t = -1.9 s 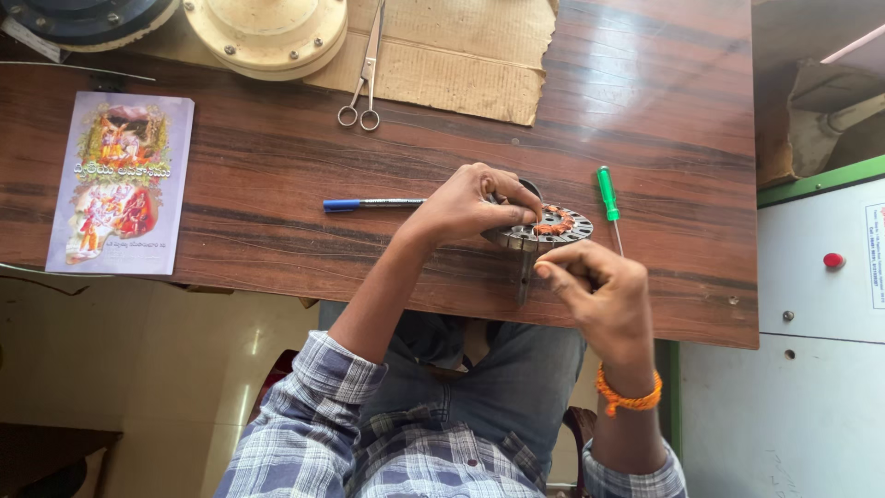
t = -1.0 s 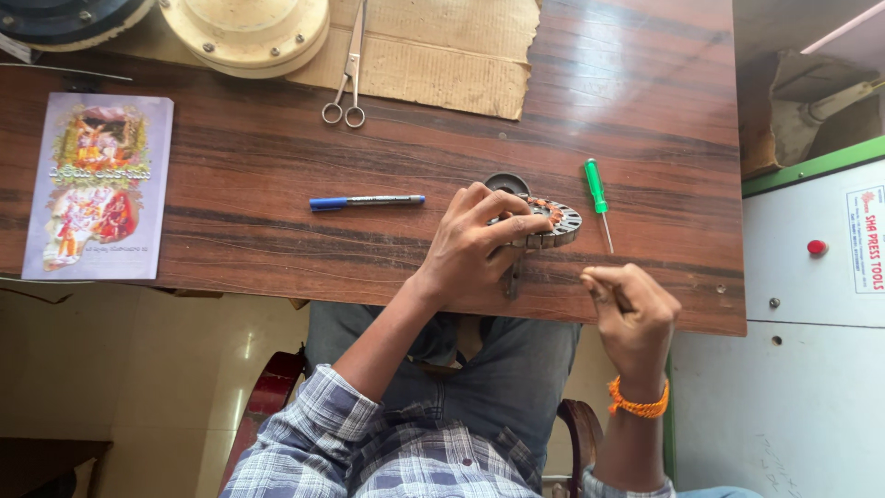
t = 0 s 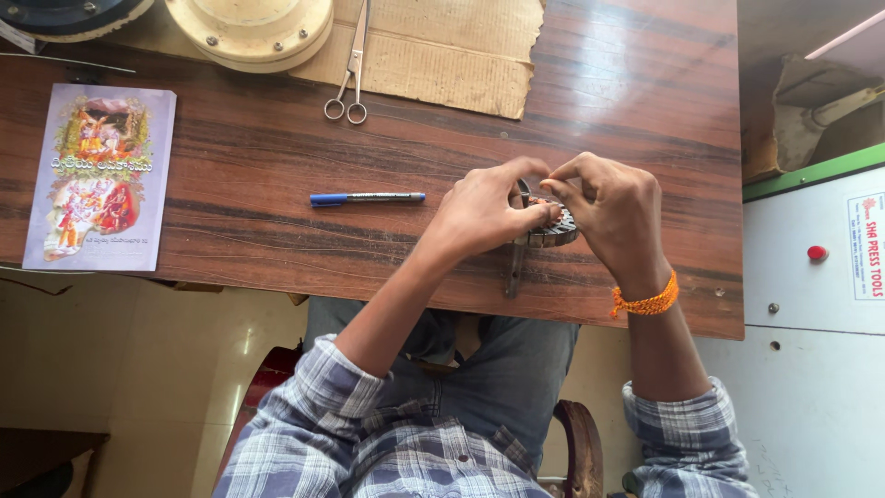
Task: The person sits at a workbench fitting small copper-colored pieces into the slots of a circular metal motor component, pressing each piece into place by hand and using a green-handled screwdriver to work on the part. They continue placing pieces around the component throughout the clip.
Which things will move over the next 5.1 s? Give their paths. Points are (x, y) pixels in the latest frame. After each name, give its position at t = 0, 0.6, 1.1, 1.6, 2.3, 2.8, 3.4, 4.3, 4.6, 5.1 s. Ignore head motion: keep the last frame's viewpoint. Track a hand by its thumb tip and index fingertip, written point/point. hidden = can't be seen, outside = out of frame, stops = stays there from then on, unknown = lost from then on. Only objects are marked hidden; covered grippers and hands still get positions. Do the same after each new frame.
thin copper wire: (541, 195) (558, 228) (527, 246) (538, 238) (555, 226) (551, 196) (546, 218) (545, 243) (525, 257) (541, 244)
left hand: (551, 213)/(539, 180) (527, 217)/(538, 204) (526, 216)/(540, 202) (526, 251)/(559, 221) (522, 247)/(543, 216) (531, 254)/(545, 205) (530, 210)/(535, 199) (532, 214)/(541, 195) (523, 219)/(536, 206) (524, 244)/(553, 219)
right hand: (544, 178)/(559, 176) (581, 236)/(587, 229) (531, 264)/(534, 256) (539, 293)/(531, 283) (565, 224)/(569, 221) (561, 184)/(566, 180) (560, 225)/(559, 223) (562, 260)/(557, 250) (534, 280)/(532, 272) (555, 293)/(556, 283)

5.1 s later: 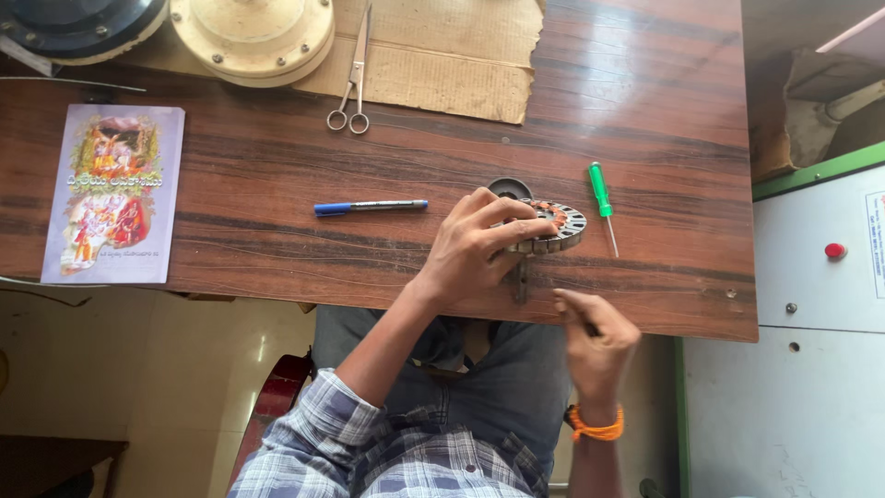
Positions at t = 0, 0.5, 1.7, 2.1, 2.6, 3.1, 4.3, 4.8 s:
thin copper wire: (545, 248) (564, 233) (525, 238) (541, 251) (528, 248) (530, 245) (563, 265) (554, 197)
left hand: (527, 248)/(556, 222) (512, 249)/(539, 222) (525, 216)/(532, 211) (523, 216)/(540, 206) (526, 215)/(535, 208) (525, 217)/(532, 211) (521, 254)/(540, 222) (546, 256)/(532, 185)
right hand: (561, 297)/(562, 286) (578, 231)/(584, 229) (534, 260)/(537, 255) (549, 272)/(554, 271) (534, 276)/(537, 265) (538, 274)/(541, 267) (592, 265)/(599, 266) (564, 177)/(570, 177)

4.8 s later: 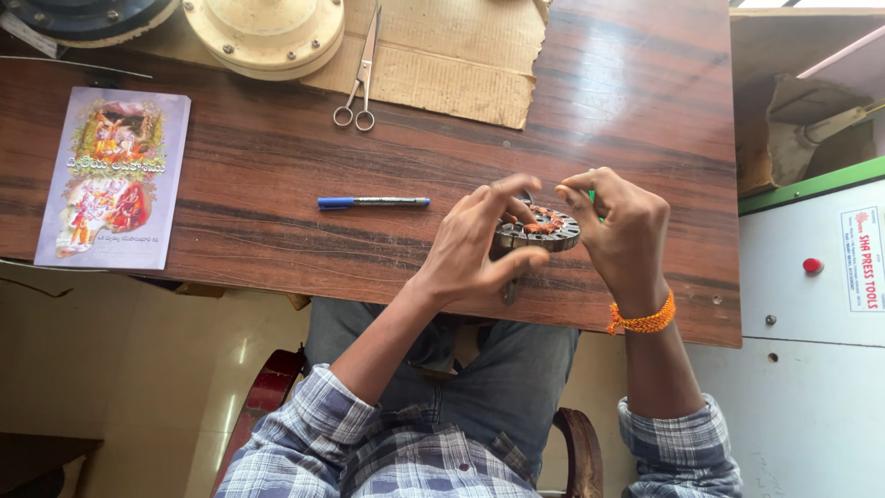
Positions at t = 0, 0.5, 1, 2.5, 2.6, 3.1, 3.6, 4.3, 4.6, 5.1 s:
thin copper wire: (552, 201) (555, 234) (528, 250) hidden hidden (567, 256) (557, 196) (557, 231) (535, 247) (532, 246)
left hand: (543, 257)/(532, 188) (527, 221)/(535, 209) (530, 222)/(540, 214) (532, 270)/(547, 223) (526, 261)/(553, 227) (522, 257)/(539, 223) (555, 225)/(538, 180) (520, 216)/(533, 208) (526, 219)/(535, 211) (532, 219)/(539, 210)
right hand: (562, 182)/(567, 182) (575, 241)/(577, 241) (531, 271)/(534, 268) (513, 303)/(510, 297) (533, 307)/(527, 300) (598, 260)/(606, 259) (571, 176)/(577, 176) (585, 234)/(589, 231) (544, 266)/(546, 261) (533, 266)/(537, 258)

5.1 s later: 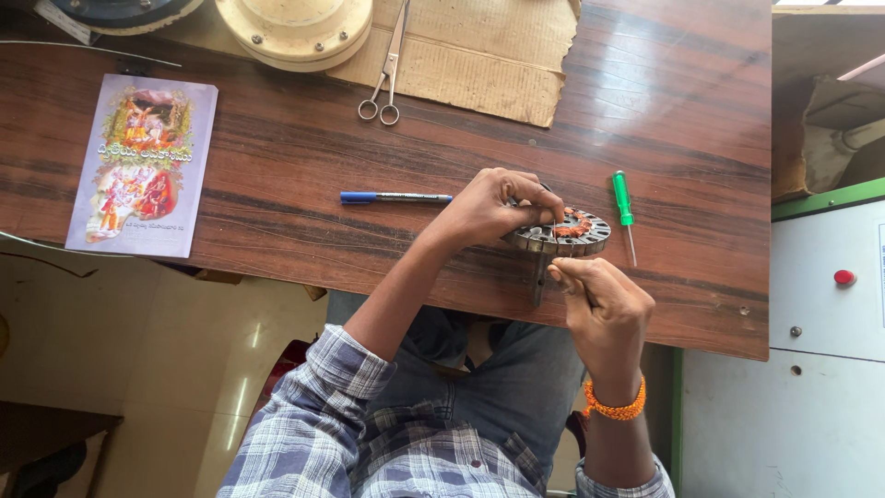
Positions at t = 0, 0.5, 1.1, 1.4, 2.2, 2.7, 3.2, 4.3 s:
thin copper wire: (553, 248) (540, 260) (585, 273) (579, 259) (563, 218) (543, 249) (533, 263) (566, 208)
left hand: (554, 220)/(561, 212) (551, 221)/(559, 213) (543, 256)/(569, 227) (542, 254)/(567, 226) (550, 224)/(554, 219) (543, 224)/(554, 214) (548, 220)/(553, 205) (565, 247)/(567, 194)
right hand: (554, 268)/(559, 260) (544, 286)/(537, 277) (616, 283)/(617, 273) (593, 228)/(593, 224) (576, 213)/(581, 212) (550, 272)/(554, 267) (534, 285)/(532, 278) (575, 191)/(580, 187)

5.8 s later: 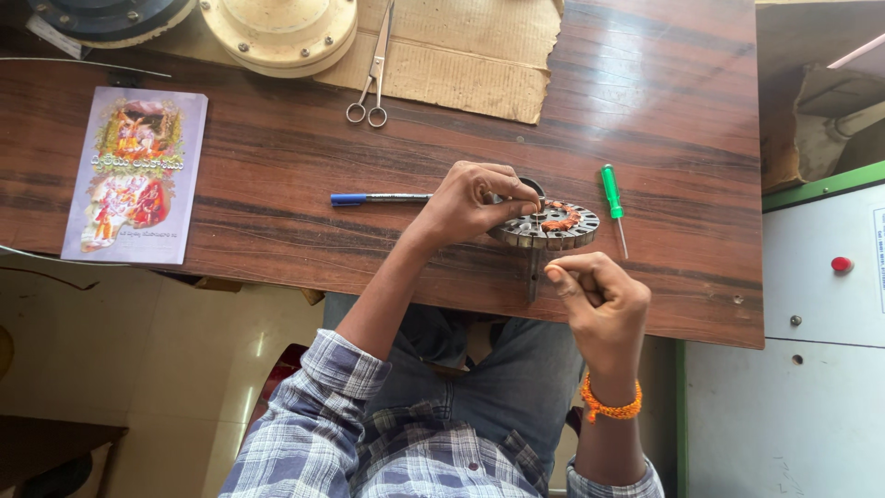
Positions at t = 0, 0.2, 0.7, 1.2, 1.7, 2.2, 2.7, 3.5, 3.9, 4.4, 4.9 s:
thin copper wire: (542, 243) (545, 250) (528, 263) (551, 250) (582, 234) (554, 197) (559, 207) (530, 255) (550, 245) (578, 231) (564, 192)
left hand: (532, 209)/(538, 198) (534, 210)/(540, 197) (537, 217)/(542, 201) (529, 248)/(539, 216) (520, 240)/(541, 212) (550, 218)/(539, 199) (529, 205)/(539, 204) (538, 215)/(545, 211) (539, 255)/(557, 217) (536, 249)/(550, 211) (570, 211)/(555, 174)
right hand: (554, 269)/(558, 268) (555, 270)/(561, 272) (528, 294)/(525, 289) (585, 300)/(580, 294) (604, 225)/(606, 223) (563, 176)/(561, 176) (580, 198)/(577, 196) (529, 280)/(521, 273) (569, 299)/(564, 289) (591, 226)/(599, 223) (570, 175)/(572, 174)

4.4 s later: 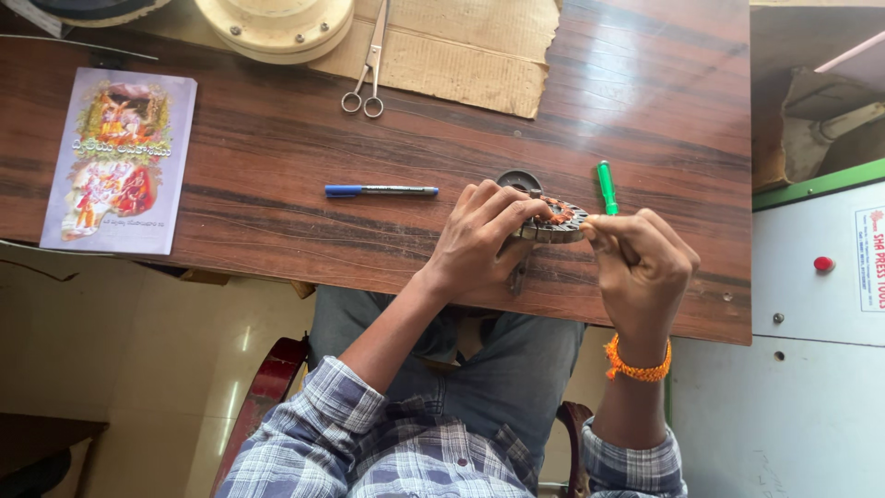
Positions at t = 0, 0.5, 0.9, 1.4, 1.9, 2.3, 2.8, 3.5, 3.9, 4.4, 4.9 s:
thin copper wire: (574, 227) (559, 188) (559, 219) (528, 248) (566, 261) (559, 234) (549, 199) (553, 185) (557, 198) (538, 235) hidden
left hand: (531, 245)/(546, 207) (566, 207)/(550, 170) (540, 209)/(547, 200) (542, 208)/(549, 200) (533, 241)/(557, 215) (540, 239)/(559, 209) (537, 236)/(554, 215) (552, 204)/(540, 166) (546, 195)/(554, 194) (538, 206)/(549, 200) (528, 194)/(541, 191)
right hand: (586, 222)/(594, 219) (566, 171)/(568, 170) (576, 223)/(574, 218) (524, 273)/(519, 265) (594, 268)/(598, 262) (576, 205)/(578, 202) (556, 187)/(556, 183) (554, 164)/(566, 159) (572, 190)/(573, 187) (545, 256)/(547, 255) (537, 286)/(531, 278)

